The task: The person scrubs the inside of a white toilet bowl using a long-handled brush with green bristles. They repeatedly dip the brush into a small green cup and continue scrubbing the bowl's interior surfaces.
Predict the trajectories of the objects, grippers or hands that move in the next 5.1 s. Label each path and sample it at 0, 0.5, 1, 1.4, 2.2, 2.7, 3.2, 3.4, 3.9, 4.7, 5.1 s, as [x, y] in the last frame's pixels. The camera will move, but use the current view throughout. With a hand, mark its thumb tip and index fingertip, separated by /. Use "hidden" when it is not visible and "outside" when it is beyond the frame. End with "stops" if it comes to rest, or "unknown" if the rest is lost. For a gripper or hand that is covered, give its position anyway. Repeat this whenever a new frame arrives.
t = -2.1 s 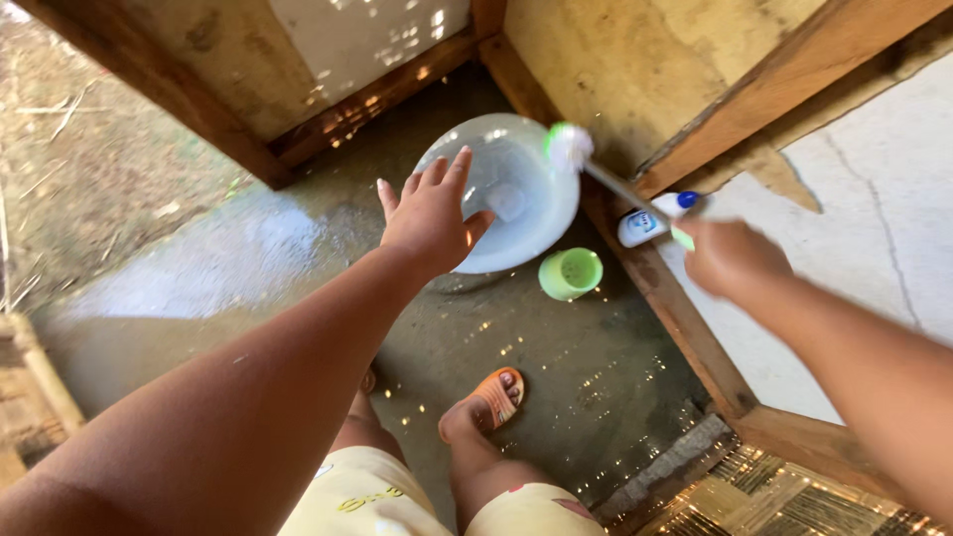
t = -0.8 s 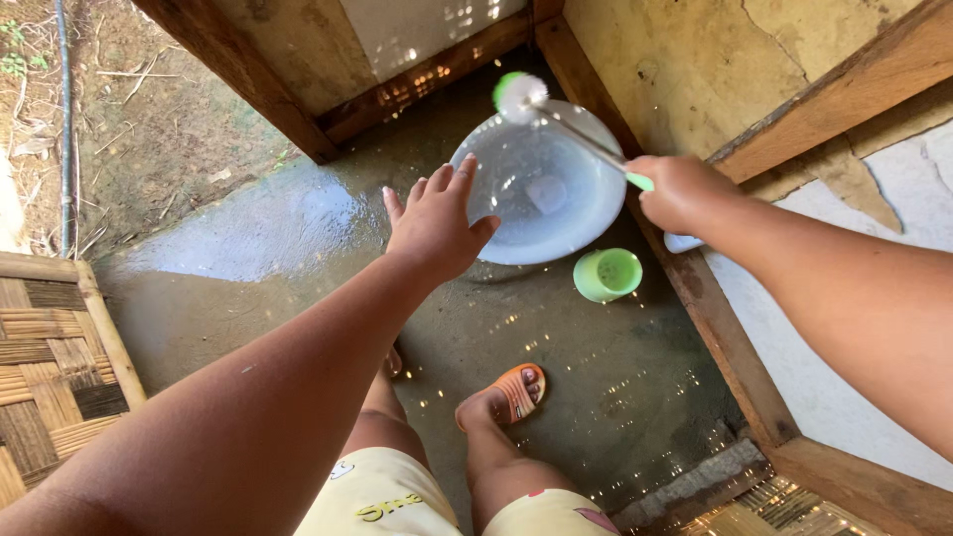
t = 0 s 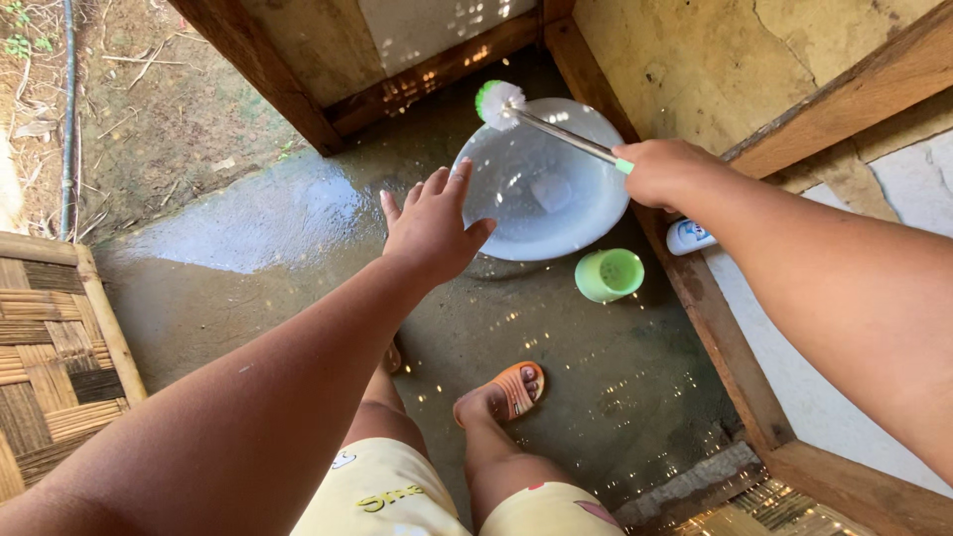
long-handled toilet brush with white and green bristles: [566, 136] [558, 132] [608, 149] [634, 162] [632, 161] [656, 297] [646, 303] [634, 223] [563, 337] [514, 344] [514, 367]
left hand: [491, 225]/[461, 157] [488, 225]/[460, 158] [496, 235]/[472, 164] [492, 234]/[469, 163] [489, 230]/[465, 160] [487, 232]/[465, 161] [497, 232]/[480, 159] [513, 233]/[501, 158] [454, 222]/[460, 142] [424, 225]/[449, 152] [416, 220]/[441, 150]
right hand: [634, 179]/[612, 148] [625, 182]/[608, 158] [633, 207]/[630, 174] [676, 234]/[672, 198] [692, 233]/[678, 199] [707, 384]/[702, 339] [670, 388]/[672, 334] [668, 304]/[672, 265] [567, 461]/[585, 417] [489, 444]/[520, 410] [481, 452]/[511, 428]

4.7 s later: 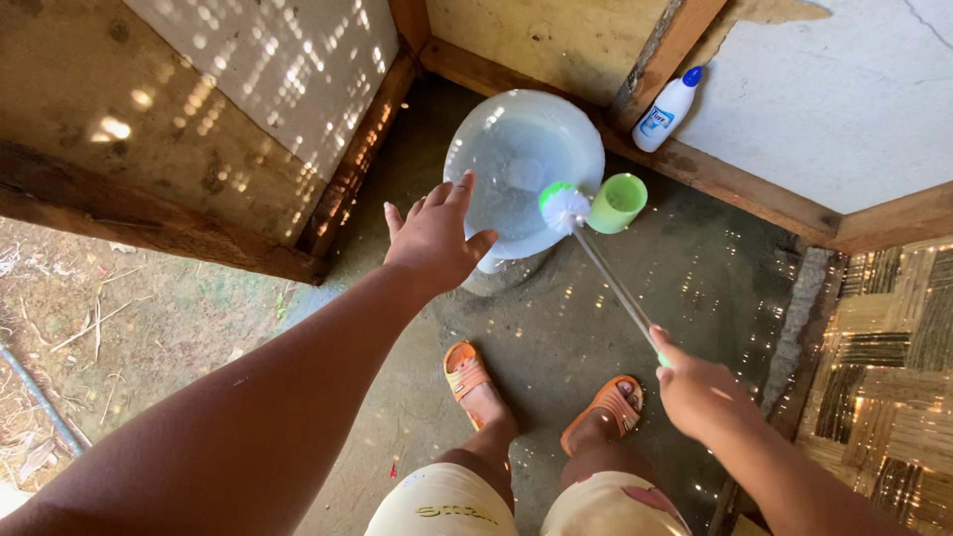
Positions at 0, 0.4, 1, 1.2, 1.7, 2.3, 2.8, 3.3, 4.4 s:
long-handled toilet brush with white and green bristles: [614, 281] [631, 297] [633, 288] [641, 212] [665, 254] [693, 249] [684, 234] [643, 200] [702, 141]
left hand: [493, 237]/[465, 170] [484, 238]/[457, 174] [475, 239]/[452, 173] [477, 241]/[452, 174] [451, 220]/[410, 130] [526, 290]/[429, 215] [556, 323]/[451, 258] [469, 293]/[364, 217] [551, 239]/[445, 203]
right hand: [665, 369]/[661, 326] [667, 378]/[669, 344] [671, 375]/[675, 333] [666, 287]/[672, 251] [724, 319]/[722, 292] [796, 285]/[774, 251] [789, 233]/[752, 212] [731, 175]/[704, 168] [794, 92]/[753, 86]

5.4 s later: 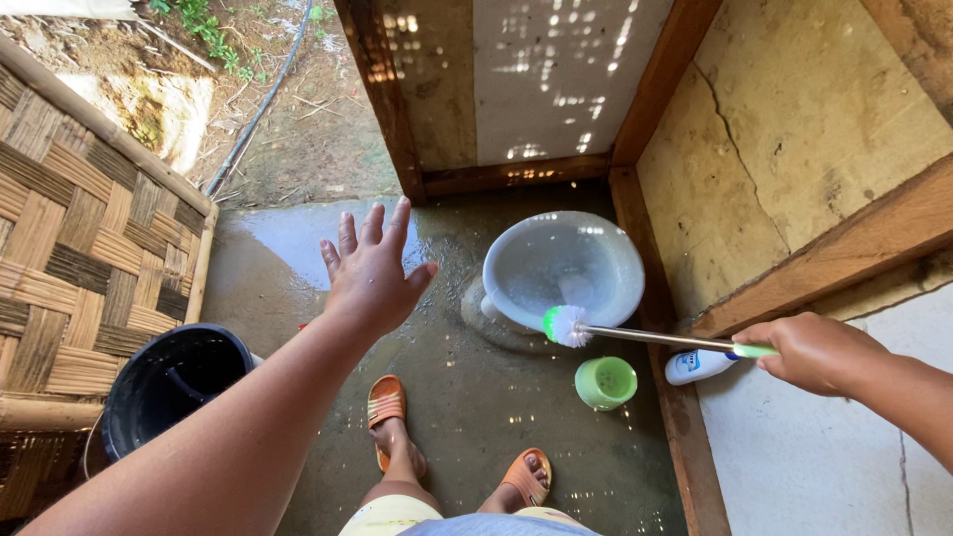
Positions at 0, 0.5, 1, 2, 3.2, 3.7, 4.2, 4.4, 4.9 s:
long-handled toilet brush with white and green bristles: [655, 338] [596, 309] [578, 317] [561, 335] [509, 311] [521, 329] [517, 296] [506, 326] [517, 327]
left hand: [435, 268]/[403, 199] [432, 273]/[395, 204] [418, 275]/[383, 208] [401, 258]/[374, 192] [372, 244]/[372, 178] [365, 239]/[360, 173] [369, 240]/[366, 175] [372, 239]/[371, 174] [388, 242]/[386, 174]
right hand: [763, 364]/[741, 344] [673, 340]/[659, 319] [656, 347]/[641, 328] [619, 390]/[618, 365] [536, 375]/[547, 360] [548, 396]/[561, 373] [540, 354]/[553, 335] [529, 385]/[541, 366] [549, 397]/[558, 374]

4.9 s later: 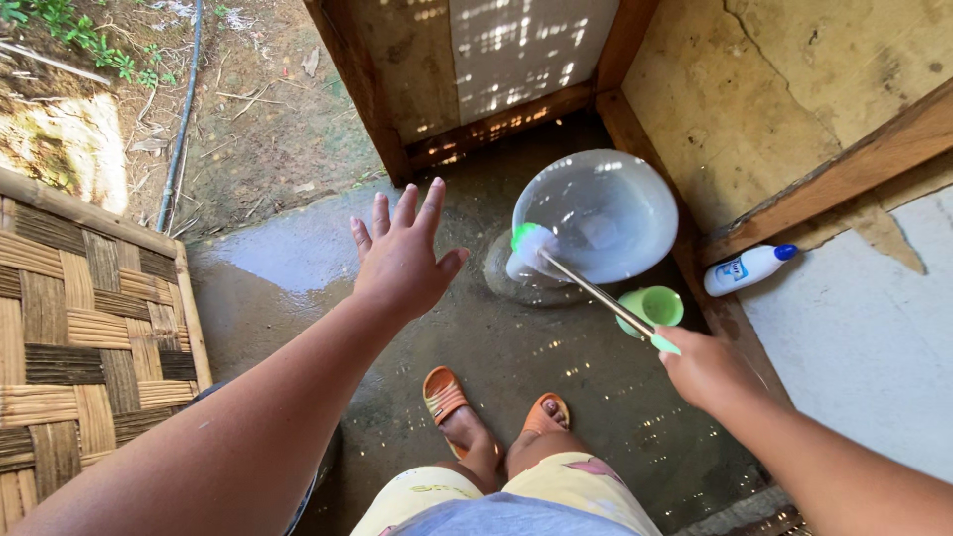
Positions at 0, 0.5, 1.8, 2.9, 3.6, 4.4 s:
long-handled toilet brush with white and green bristles: [599, 293] [672, 304] [577, 286] [569, 279] [596, 248] [583, 247]
left hand: [465, 255]/[436, 179] [499, 246]/[465, 169] [458, 173]/[454, 92] [412, 166]/[414, 88] [442, 168]/[444, 90] [443, 173]/[444, 96]
right hand: [664, 354]/[659, 326] [757, 361]/[733, 329] [622, 349]/[627, 327] [593, 347]/[607, 323] [618, 306]/[630, 288] [602, 307]/[614, 289]

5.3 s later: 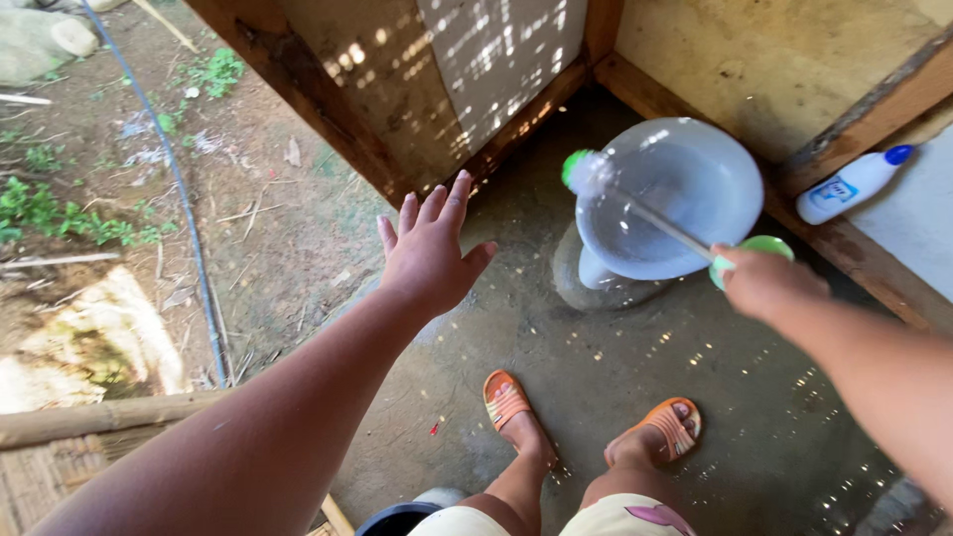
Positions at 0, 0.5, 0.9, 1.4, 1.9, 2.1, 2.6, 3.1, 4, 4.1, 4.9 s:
long-handled toilet brush with white and green bristles: [660, 220] [653, 220] [699, 147] [722, 138] [701, 129] [770, 146] [765, 154] [845, 212] [782, 141] [769, 132] [737, 155]
left hand: [493, 250]/[461, 170] [495, 250]/[453, 177] [549, 239]/[498, 168] [596, 216]/[540, 147] [610, 207]/[551, 140] [614, 207]/[559, 138] [637, 216]/[588, 145] [644, 201]/[593, 129] [635, 211]/[579, 147] [634, 213]/[577, 151] [626, 226]/[571, 167]
right hand: [724, 272]/[719, 249] [735, 278]/[722, 249] [733, 191]/[722, 168] [777, 187]/[769, 162] [758, 168]/[750, 143] [833, 192]/[816, 162] [821, 207]/[810, 179] [950, 267]/[920, 238] [873, 172]/[843, 150] [871, 163]/[837, 140] [796, 201]/[781, 174]

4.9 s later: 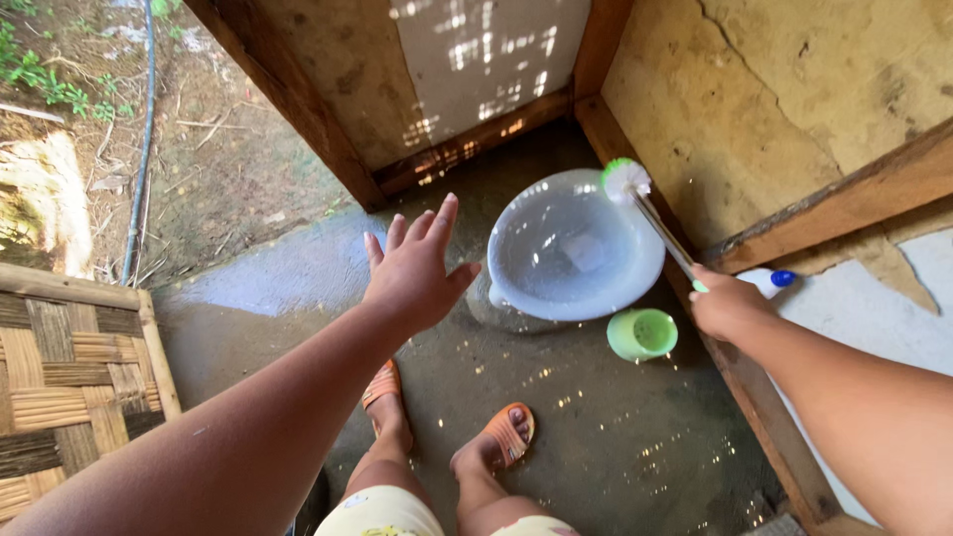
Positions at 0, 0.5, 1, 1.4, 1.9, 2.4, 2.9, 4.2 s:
long-handled toilet brush with white and green bristles: [664, 232] [620, 278] [601, 333] [545, 319] [561, 244] [631, 270] [631, 278] [565, 311]
left hand: [479, 267]/[450, 193] [467, 264]/[436, 187] [451, 280]/[428, 175] [458, 331]/[501, 234] [546, 327]/[629, 234] [641, 308]/[696, 272] [627, 334]/[627, 314] [539, 341]/[533, 328]
right hand: [697, 297]/[698, 266] [666, 338]/[663, 308] [651, 357]/[632, 341] [598, 328]/[590, 329] [620, 297]/[675, 279] [713, 376]/[815, 347] [680, 505]/[714, 448] [691, 461]/[700, 442]

